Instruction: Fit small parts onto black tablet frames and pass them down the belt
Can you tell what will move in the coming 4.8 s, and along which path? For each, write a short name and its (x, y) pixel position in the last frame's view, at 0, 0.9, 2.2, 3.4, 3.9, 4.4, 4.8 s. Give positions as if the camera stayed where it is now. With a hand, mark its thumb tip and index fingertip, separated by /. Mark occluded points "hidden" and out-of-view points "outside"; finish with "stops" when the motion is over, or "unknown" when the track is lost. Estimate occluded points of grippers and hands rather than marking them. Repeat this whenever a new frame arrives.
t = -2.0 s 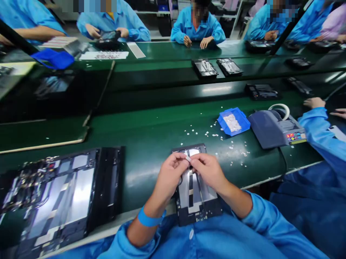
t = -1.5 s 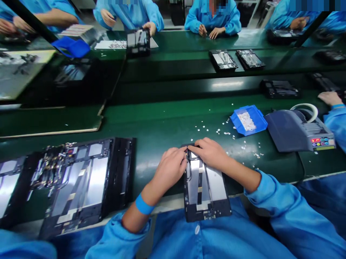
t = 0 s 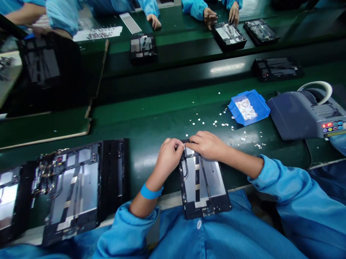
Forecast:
left hand: (182, 145)/(183, 149) (183, 150)/(180, 143) (160, 174)/(163, 160) (183, 153)/(185, 152) (184, 155)/(186, 153) (182, 152)/(183, 152) (182, 152)/(180, 152)
right hand: (192, 147)/(186, 146) (190, 146)/(185, 145) (233, 139)/(229, 134) (188, 149)/(186, 151) (188, 151)/(186, 153) (227, 123)/(226, 127) (194, 151)/(193, 155)

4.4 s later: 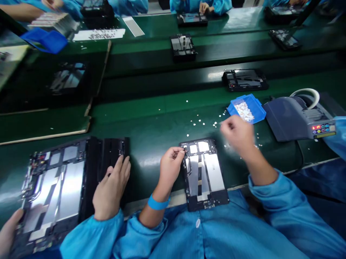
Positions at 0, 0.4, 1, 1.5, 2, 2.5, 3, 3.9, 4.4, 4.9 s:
left hand: (184, 151)/(184, 151) (183, 151)/(182, 151) (184, 153)/(184, 154) (184, 152)/(182, 153) (175, 154)/(178, 150) (180, 154)/(183, 147) (182, 158)/(186, 151) (177, 156)/(183, 149) (177, 158)/(187, 151) (176, 160)/(183, 153)
right hand: (227, 123)/(226, 127) (195, 151)/(193, 154) (190, 152)/(189, 156) (222, 130)/(221, 132) (190, 144)/(193, 149) (189, 144)/(191, 149) (188, 145)/(191, 148) (195, 153)/(185, 151) (281, 145)/(277, 146) (316, 133)/(310, 144)

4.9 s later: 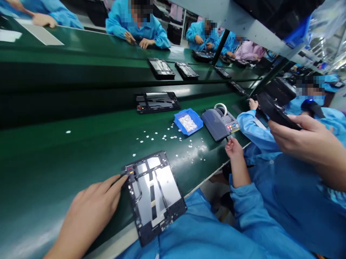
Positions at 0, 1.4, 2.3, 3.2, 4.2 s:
black tablet frame: (155, 196) (155, 196) (155, 196) (155, 196) outside
black tablet frame: (157, 102) (157, 102) (157, 102) (157, 102) (111, 110)
small piece of tape: (227, 140) (133, 170) hidden hidden hidden
left hand: (117, 192)/(128, 180) (128, 175)/(129, 178) (132, 168)/(134, 172) (128, 176)/(122, 170) outside
right hand: (231, 132)/(231, 140) (146, 169)/(140, 168) (146, 168)/(139, 168) (154, 161)/(144, 160) (136, 107)/(140, 110)

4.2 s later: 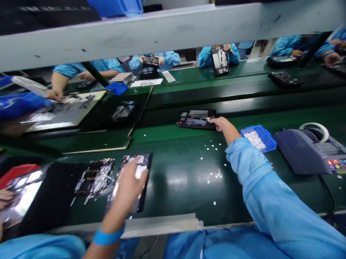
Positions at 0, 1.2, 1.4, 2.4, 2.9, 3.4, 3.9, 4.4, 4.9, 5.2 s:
black tablet frame: (197, 119) (207, 188) (209, 199) (213, 196) stops
left hand: (146, 169)/(143, 159) (192, 199)/(190, 179) (192, 214)/(191, 191) (193, 172)/(196, 173) (194, 171)/(192, 167) (192, 174)/(192, 170) (195, 172)/(193, 168) (195, 170)/(190, 165) (195, 174)/(192, 167) (195, 172)/(190, 164)
right hand: (211, 118)/(212, 120) (225, 208)/(221, 184) (229, 222)/(224, 200) (198, 168)/(196, 169) (197, 170)/(196, 171) (197, 172)/(193, 171) (217, 160)/(214, 164) (213, 166)/(212, 167) (199, 171)/(197, 174) (244, 148)/(244, 150)

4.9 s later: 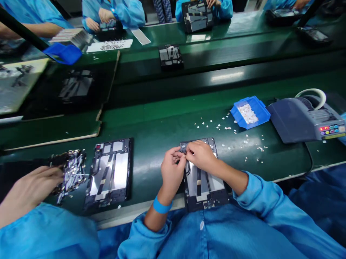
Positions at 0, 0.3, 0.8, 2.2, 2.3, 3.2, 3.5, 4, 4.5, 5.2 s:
small piece of tape: hidden hidden hidden hidden hidden (288, 145) (211, 154) (194, 158) (185, 145) hidden
left hand: (184, 156)/(179, 149) (183, 153)/(177, 146) (174, 153)/(178, 149) (183, 145)/(183, 145) (184, 145)/(182, 144) (184, 149)/(182, 148) (209, 156)/(207, 153) (193, 158)/(192, 159) (182, 148)/(184, 150) (185, 143)/(186, 148)
right hand: (188, 152)/(186, 155) (236, 122)/(235, 126) (186, 144)/(190, 150) (198, 151)/(188, 148) (206, 155)/(196, 152) (289, 143)/(289, 149) (213, 156)/(213, 157) (195, 159)/(193, 162) (193, 146)/(187, 144) (195, 146)/(189, 144)

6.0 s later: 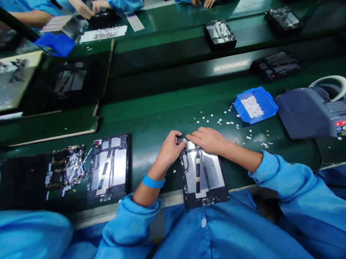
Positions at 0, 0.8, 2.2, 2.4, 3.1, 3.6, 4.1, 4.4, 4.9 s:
black tablet frame: (203, 172) (203, 172) (203, 172) (203, 172) (203, 172) (203, 172) (203, 171) (203, 169) (113, 171)
left hand: (184, 142)/(181, 135) (183, 139)/(184, 141) (182, 138)/(184, 144) (182, 139)/(184, 144) (183, 139)/(184, 143) (182, 142)/(180, 137) (181, 146)/(178, 136) (187, 170)/(184, 156) outside
right hand: (195, 140)/(188, 138) (195, 143)/(189, 140) (195, 142)/(189, 140) (195, 142)/(190, 140) (195, 142)/(190, 140) (195, 143)/(186, 140) (201, 139)/(191, 134) (219, 169)/(215, 159) (134, 158)/(137, 143)

